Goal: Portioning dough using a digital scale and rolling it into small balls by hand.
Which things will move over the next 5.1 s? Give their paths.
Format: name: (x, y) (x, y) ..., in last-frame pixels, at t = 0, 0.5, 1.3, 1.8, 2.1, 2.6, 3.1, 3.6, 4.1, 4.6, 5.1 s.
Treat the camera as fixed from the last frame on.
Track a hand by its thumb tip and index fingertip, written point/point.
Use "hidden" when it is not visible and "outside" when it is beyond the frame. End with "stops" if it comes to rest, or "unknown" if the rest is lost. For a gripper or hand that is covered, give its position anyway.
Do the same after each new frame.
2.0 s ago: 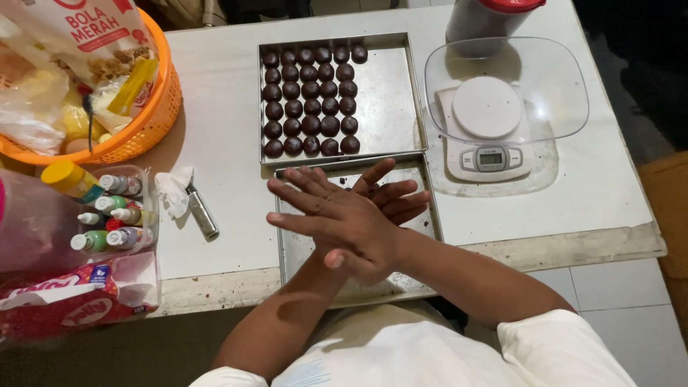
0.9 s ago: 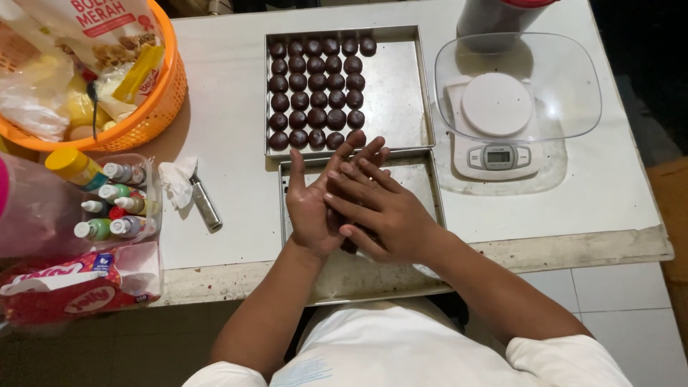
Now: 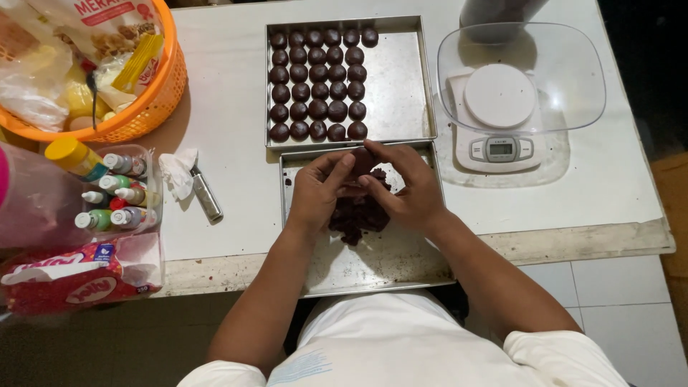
left hand: (354, 157)/(359, 154) (355, 156)/(360, 144) (366, 165)/(361, 152) (362, 166)/(356, 152) (360, 164)/(354, 151) (352, 159)/(349, 148) (364, 169)/(355, 154) (358, 165)/(349, 152) (356, 165)/(350, 154) (357, 166)/(350, 153) (347, 159)/(339, 146)

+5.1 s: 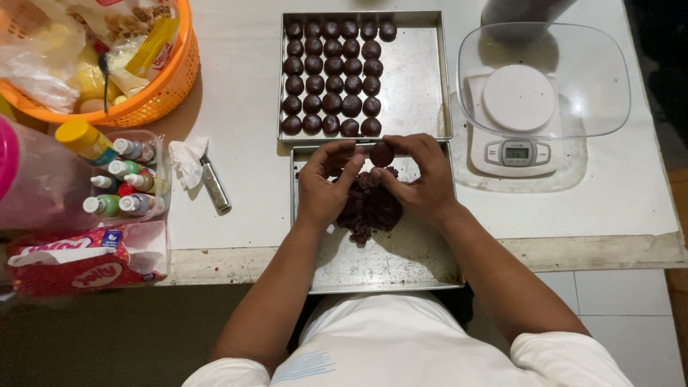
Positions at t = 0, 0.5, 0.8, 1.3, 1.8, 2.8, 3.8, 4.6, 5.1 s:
dark brown dough ball: (382, 155) (390, 42) stops
left hand: (363, 156)/(354, 142) (344, 153)/(338, 141) (346, 153)/(340, 142) (347, 151)/(342, 142) (347, 152)/(341, 142) (345, 166)/(339, 135) (345, 158)/(337, 138) (344, 152)/(336, 138) (346, 151)/(342, 141)
right hand: (375, 165)/(386, 134) (382, 51)/(395, 36) (385, 49)/(397, 35) (392, 53)/(396, 39) (371, 59)/(386, 33) (383, 204)/(381, 183) (395, 181)/(389, 167) (389, 176)/(392, 172) (391, 179)/(396, 176)

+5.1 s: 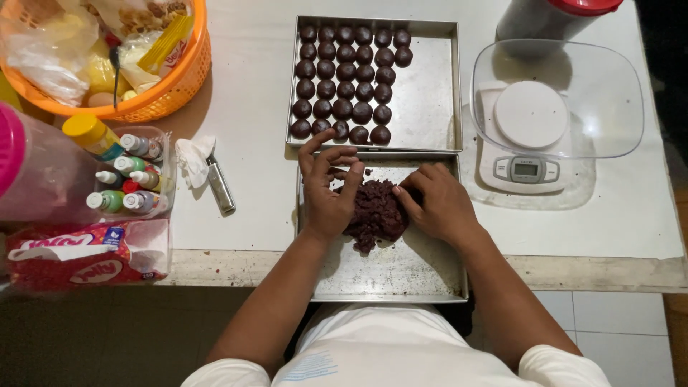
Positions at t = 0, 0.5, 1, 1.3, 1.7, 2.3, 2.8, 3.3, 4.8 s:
left hand: (357, 163)/(353, 152) (356, 163)/(351, 153) (357, 163)/(351, 155) (357, 164)/(352, 155) (356, 163)/(351, 155) (355, 163)/(351, 155) (355, 162)/(350, 154) (355, 162)/(351, 154) (402, 197)/(401, 186)
right hand: (399, 191)/(403, 189) (400, 198)/(400, 186) (413, 223)/(412, 211) (396, 251)/(406, 209) (408, 233)/(406, 209) (411, 235)/(411, 222) (419, 238)/(420, 231) (424, 255)/(420, 243) (409, 209)/(412, 174)

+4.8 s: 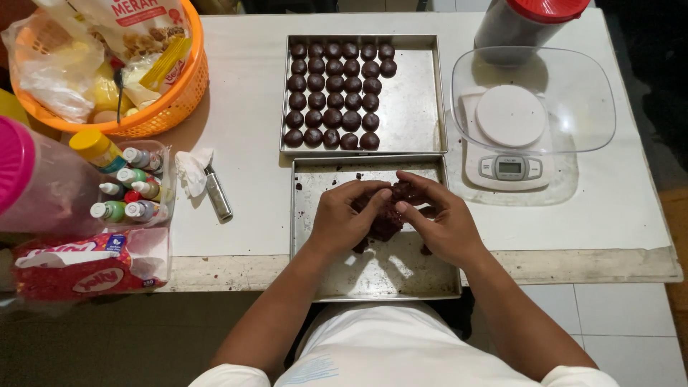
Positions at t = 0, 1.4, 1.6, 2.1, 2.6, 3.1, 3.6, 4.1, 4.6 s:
dark brown dough portion: (397, 197) (387, 198) (386, 197) (387, 199) (366, 207) hidden hidden hidden hidden
left hand: (390, 194)/(389, 183) (390, 195)/(388, 185) (391, 197)/(389, 187) (392, 199)/(389, 190) (399, 199)/(394, 189) outside/(545, 376) (556, 306)/(613, 341) (347, 147)/(387, 142) (332, 191)/(348, 140)
right hand: (398, 206)/(399, 173) (391, 202)/(390, 186) (392, 201)/(393, 188) (398, 194)/(398, 187) (406, 185)/(401, 175) (403, 189)/(399, 178) (410, 184)/(404, 177) (364, 207)/(354, 181) (336, 201)/(323, 142)

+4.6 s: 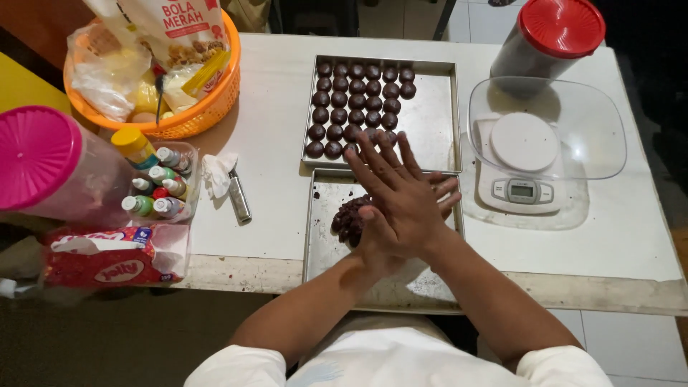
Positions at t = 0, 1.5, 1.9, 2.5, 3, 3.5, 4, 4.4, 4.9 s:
left hand: (358, 191)/(375, 145) (360, 184)/(420, 173) (352, 202)/(376, 161) (346, 188)/(406, 176) (327, 175)/(398, 159) (312, 174)/(375, 153) (331, 195)/(393, 149) (330, 238)/(346, 182) (363, 194)/(416, 163)
right hand: (360, 201)/(352, 145) (357, 179)/(346, 140) (348, 203)/(332, 149) (345, 200)/(341, 143) (344, 222)/(344, 156) (336, 235)/(333, 167) (317, 288)/(294, 218) (318, 261)/(306, 195) (316, 277)/(295, 211)

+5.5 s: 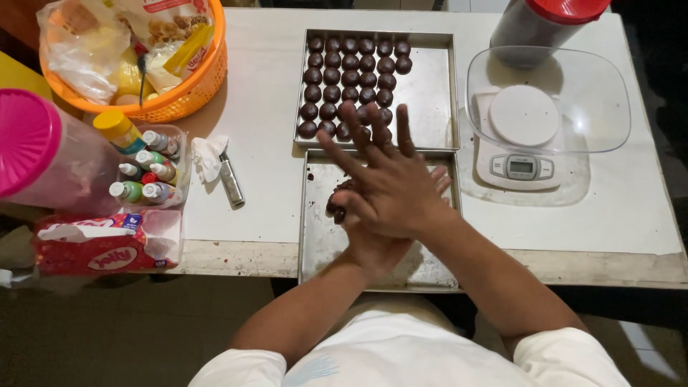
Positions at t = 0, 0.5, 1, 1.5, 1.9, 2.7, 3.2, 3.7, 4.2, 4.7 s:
left hand: (345, 190)/(374, 155) (345, 179)/(345, 135) (325, 134)/(356, 129) (322, 136)/(361, 130) (309, 142)/(358, 130) (306, 144)/(357, 131) (303, 145)/(357, 127) stops
right hand: (333, 203)/(320, 138) (346, 202)/(335, 143) (359, 212)/(346, 169) (363, 211)/(349, 170) (360, 218)/(345, 177) (360, 220)/(344, 177) (356, 224)/(336, 185) (356, 215)/(340, 178) (357, 209)/(342, 174) (355, 209)/(345, 169)

